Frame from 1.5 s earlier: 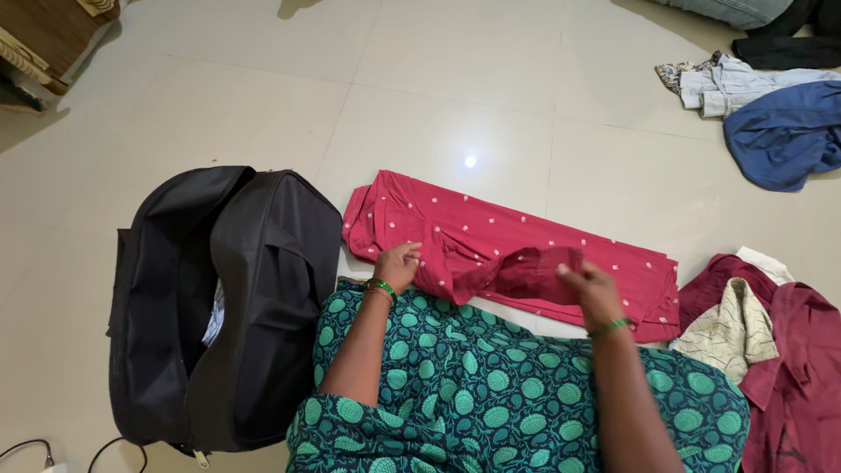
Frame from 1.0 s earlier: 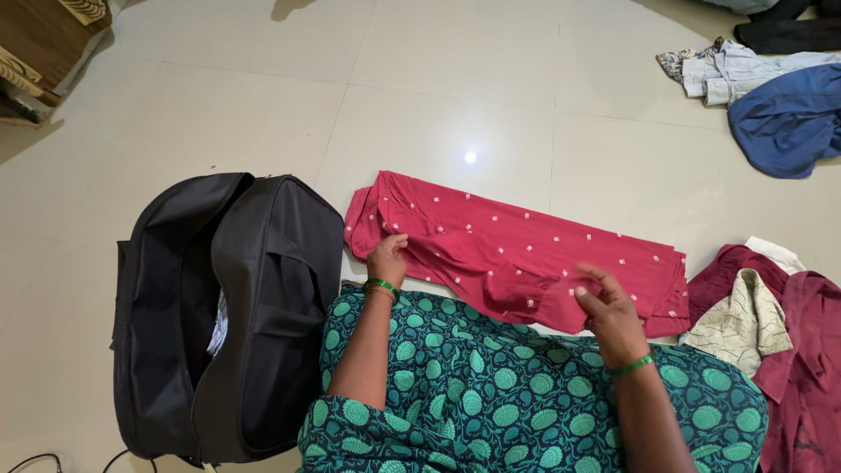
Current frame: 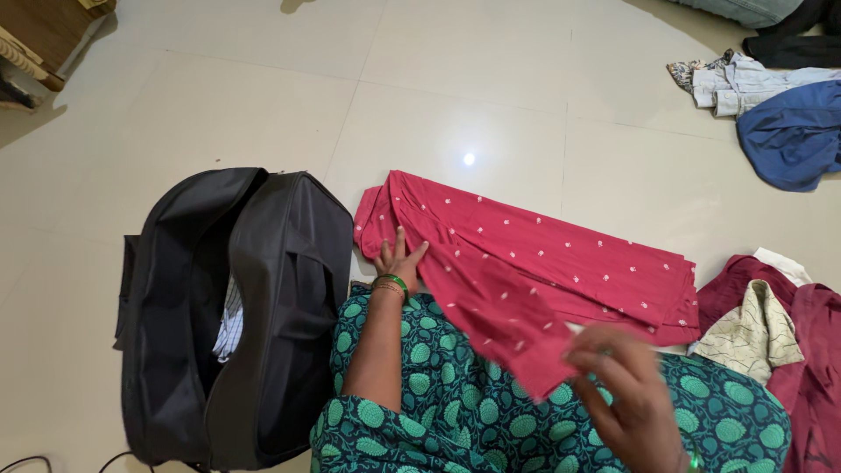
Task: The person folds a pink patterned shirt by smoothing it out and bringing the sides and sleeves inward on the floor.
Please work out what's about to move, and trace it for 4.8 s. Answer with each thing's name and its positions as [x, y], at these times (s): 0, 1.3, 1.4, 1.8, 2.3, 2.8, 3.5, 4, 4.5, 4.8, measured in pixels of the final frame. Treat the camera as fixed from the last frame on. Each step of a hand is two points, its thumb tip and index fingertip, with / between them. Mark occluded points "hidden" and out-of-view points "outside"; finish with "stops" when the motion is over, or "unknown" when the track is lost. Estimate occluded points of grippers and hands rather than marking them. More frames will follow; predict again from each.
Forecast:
pink patterned shirt: [523, 271] [507, 270] [505, 268] [512, 264] [512, 264] [516, 265] [501, 265] [506, 263] stops
left hand: [407, 284]/[427, 243] [410, 209]/[409, 204] [411, 207]/[409, 198] [433, 220]/[431, 201] [462, 292]/[461, 266] [452, 287]/[456, 283] [463, 286]/[467, 284] [469, 289]/[465, 286] [481, 268]/[474, 237] [432, 228]/[415, 206]
right hand: [576, 374]/[575, 356] [659, 274]/[664, 277] [647, 276]/[659, 277] [651, 270]/[663, 268] [668, 249]/[669, 249] [653, 275]/[656, 278] [673, 289]/[671, 292] [664, 294]/[671, 290] [539, 272]/[566, 245] [534, 279]/[560, 250]

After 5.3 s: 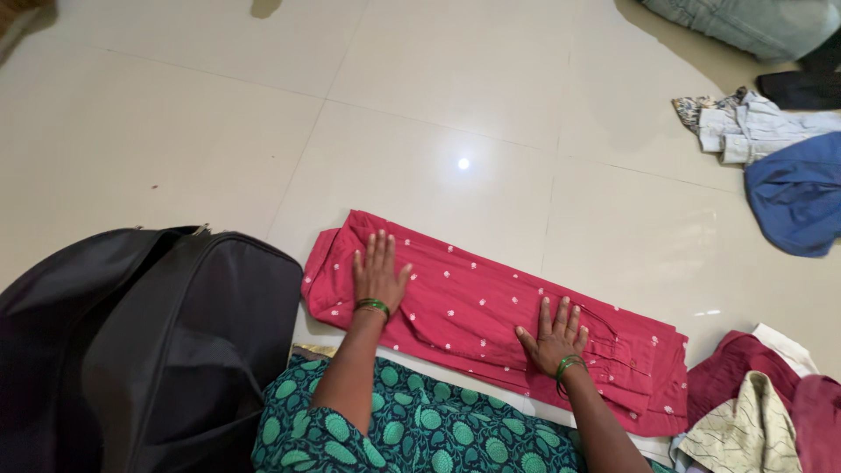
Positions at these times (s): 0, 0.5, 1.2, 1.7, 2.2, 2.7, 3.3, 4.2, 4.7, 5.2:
pink patterned shirt: [489, 317] [483, 315] [486, 311] [488, 314] [491, 316] [493, 316] [490, 310] [486, 306] [486, 300] [489, 296]
left hand: [412, 263]/[391, 233] [407, 265]/[389, 234] [410, 266]/[393, 235] [409, 267]/[393, 236] [484, 292]/[474, 258] [470, 290]/[461, 256] [415, 268]/[405, 233] [426, 271]/[417, 236] stops
right hand: [517, 330]/[547, 298] [517, 321]/[548, 294] [481, 300]/[502, 271] [558, 314]/[590, 294] [553, 314]/[586, 296] [549, 314]/[581, 294] [551, 314]/[581, 296] [532, 303]/[557, 279] [588, 295]/[615, 275] [613, 289]/[631, 271]

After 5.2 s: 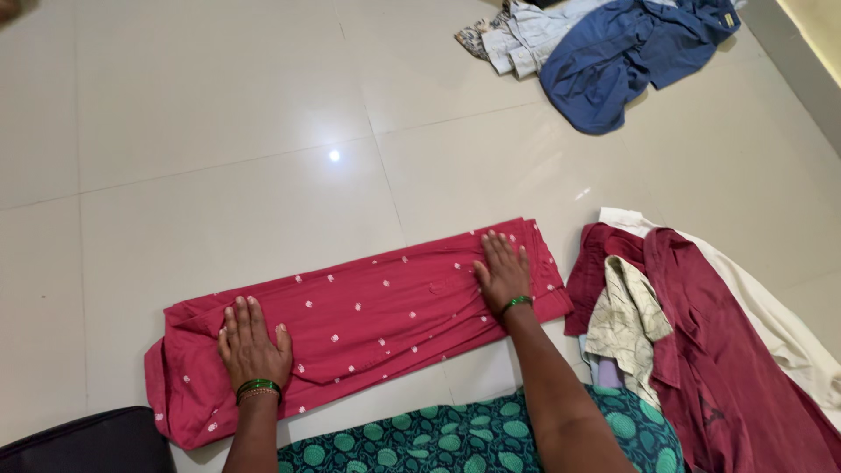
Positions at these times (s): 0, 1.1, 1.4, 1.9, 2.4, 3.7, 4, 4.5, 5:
pink patterned shirt: [364, 325] [362, 321] [368, 318] [336, 330] [306, 336] [294, 341] [295, 342] [290, 343] [288, 337]
left hand: [280, 324]/[250, 296] [277, 325]/[244, 297] [299, 310]/[266, 283] [376, 304]/[377, 280] [340, 313]/[346, 302] [342, 306]/[319, 277] [338, 308]/[316, 278] [337, 309]/[316, 278] [359, 335]/[340, 302]
right hand: [478, 261]/[488, 236] [518, 268]/[539, 267] [522, 267]/[529, 258] [479, 261]/[488, 246] [442, 317]/[451, 295] [391, 288]/[404, 256] [388, 288]/[401, 254] [399, 312]/[411, 278] [394, 314]/[406, 279]

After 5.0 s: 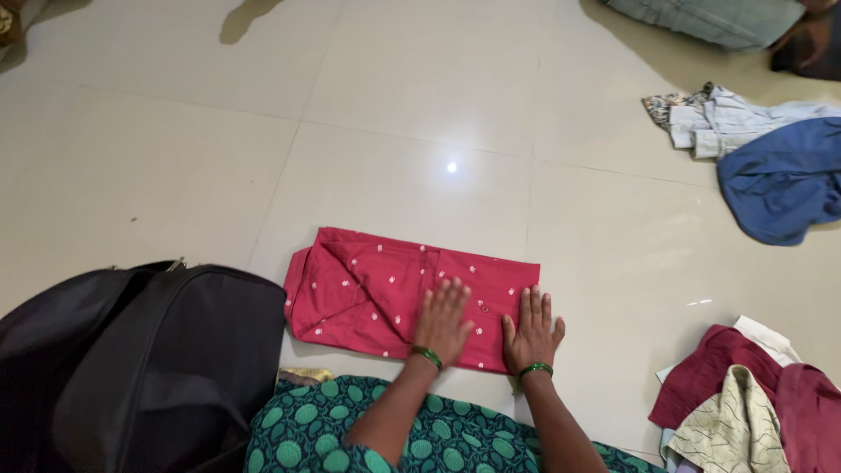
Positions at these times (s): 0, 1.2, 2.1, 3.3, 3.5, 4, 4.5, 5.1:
left hand: [474, 320]/[466, 285] [439, 307]/[436, 272] [440, 305]/[436, 270] [456, 278]/[439, 246] [457, 278]/[441, 245] [455, 280]/[441, 248] [457, 277]/[441, 244] [456, 327]/[440, 292]
right hand: [507, 316]/[528, 290] [447, 271]/[452, 244] [495, 283]/[514, 258] [495, 283]/[516, 259] [497, 282]/[517, 258] [477, 320]/[505, 291] [515, 309]/[555, 295] [535, 319]/[552, 321]

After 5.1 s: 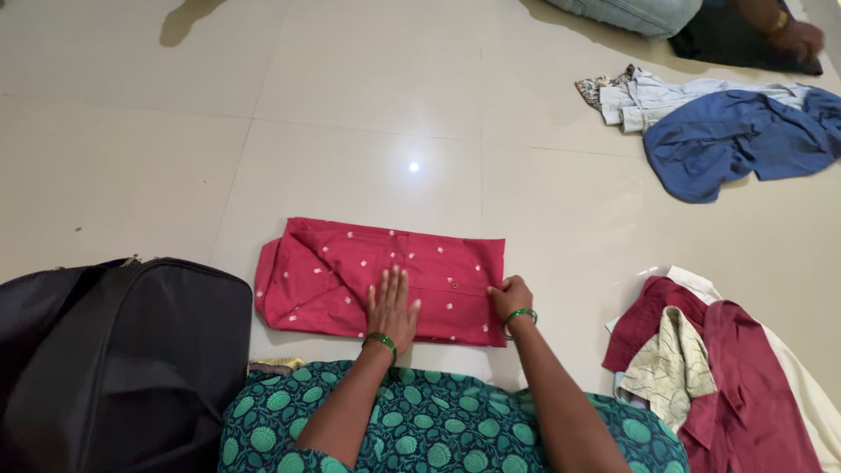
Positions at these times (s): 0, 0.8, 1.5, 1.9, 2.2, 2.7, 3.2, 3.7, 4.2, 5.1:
pink patterned shirt: [384, 282] [429, 295] [421, 294] [413, 295] [407, 293] [403, 294] [401, 290] [399, 291] [396, 297] [456, 299]
left hand: [418, 298]/[401, 269] [397, 289]/[414, 289] [414, 281]/[405, 258] [368, 278]/[356, 257] [362, 277]/[350, 256] [372, 271]/[362, 247] [380, 278]/[367, 249] [381, 281]/[369, 252] [361, 280]/[331, 260] [493, 303]/[503, 284]
right hand: [490, 289]/[504, 291] [509, 279]/[525, 265] [494, 298]/[496, 292] [480, 303]/[483, 296] [479, 300]/[481, 295] [477, 303]/[478, 296] [489, 300]/[487, 294] [425, 302]/[438, 270] [426, 304]/[442, 270] [560, 290]/[555, 287]

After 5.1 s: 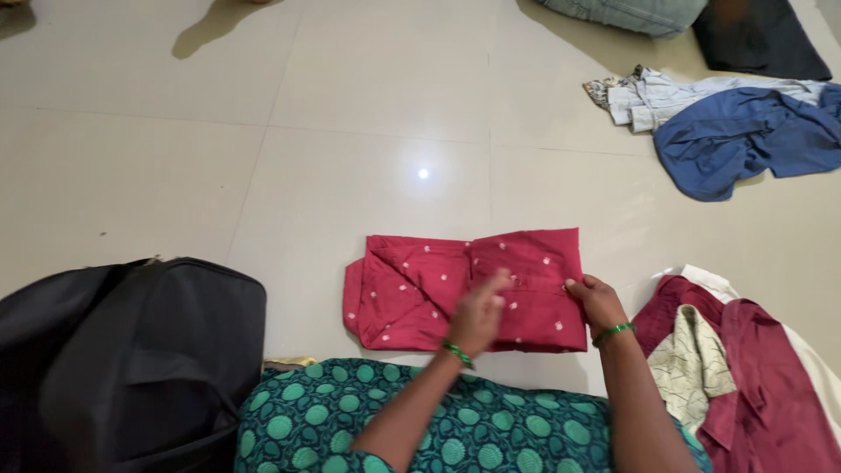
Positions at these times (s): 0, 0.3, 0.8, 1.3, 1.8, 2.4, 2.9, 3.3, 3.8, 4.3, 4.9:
pink patterned shirt: [465, 293] [462, 300] [461, 300] [458, 293] [419, 288] [411, 285] [400, 285] stops
left hand: [501, 294]/[510, 275] [422, 312]/[413, 281] [486, 318]/[480, 284] [479, 323]/[475, 294] [392, 266]/[394, 269] [373, 268]/[359, 245] [393, 267]/[380, 240] [386, 270]/[369, 245] stops
right hand: [568, 282]/[563, 279] [569, 301]/[573, 302] [564, 302]/[575, 302] [550, 276]/[568, 267] [463, 282]/[469, 270] [470, 286]/[473, 280] [435, 275]/[449, 250] [427, 271]/[448, 244] [426, 265]/[447, 242] [427, 262]/[452, 241] [422, 291]/[448, 262]

